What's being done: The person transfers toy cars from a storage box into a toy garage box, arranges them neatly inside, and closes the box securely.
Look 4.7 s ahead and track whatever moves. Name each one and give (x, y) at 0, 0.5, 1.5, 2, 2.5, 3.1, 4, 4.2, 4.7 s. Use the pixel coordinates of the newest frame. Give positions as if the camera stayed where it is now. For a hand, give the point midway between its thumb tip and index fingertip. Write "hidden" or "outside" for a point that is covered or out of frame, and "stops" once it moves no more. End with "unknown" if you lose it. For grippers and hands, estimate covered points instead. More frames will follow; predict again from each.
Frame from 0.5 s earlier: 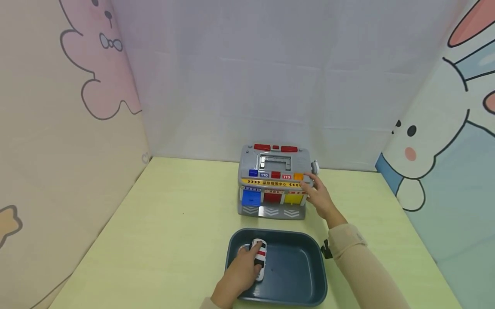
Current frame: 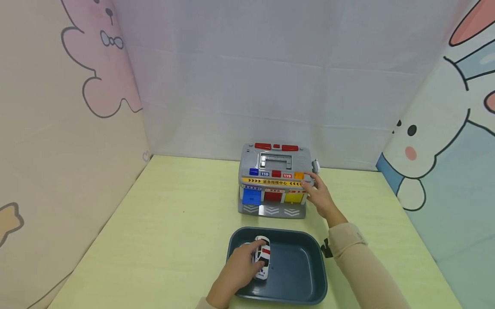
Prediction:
white toy police car: (261, 257) (255, 248) (236, 229) (233, 219) (235, 214) (243, 214) (250, 211) stops
left hand: (264, 254) (256, 244) (234, 222) (231, 213) (233, 208) (240, 205) (248, 201) (246, 200) (243, 200)

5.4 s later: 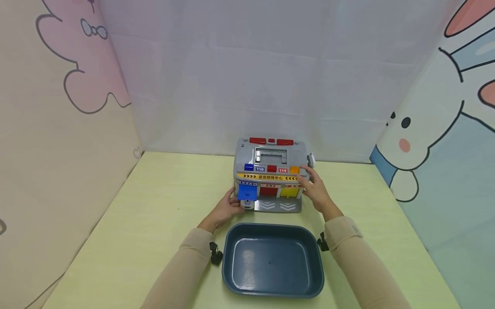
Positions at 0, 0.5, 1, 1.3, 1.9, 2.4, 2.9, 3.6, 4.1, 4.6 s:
left hand: (238, 198) (239, 193) (238, 191) (237, 189) (234, 188) (234, 172) (240, 176) (242, 174) stops

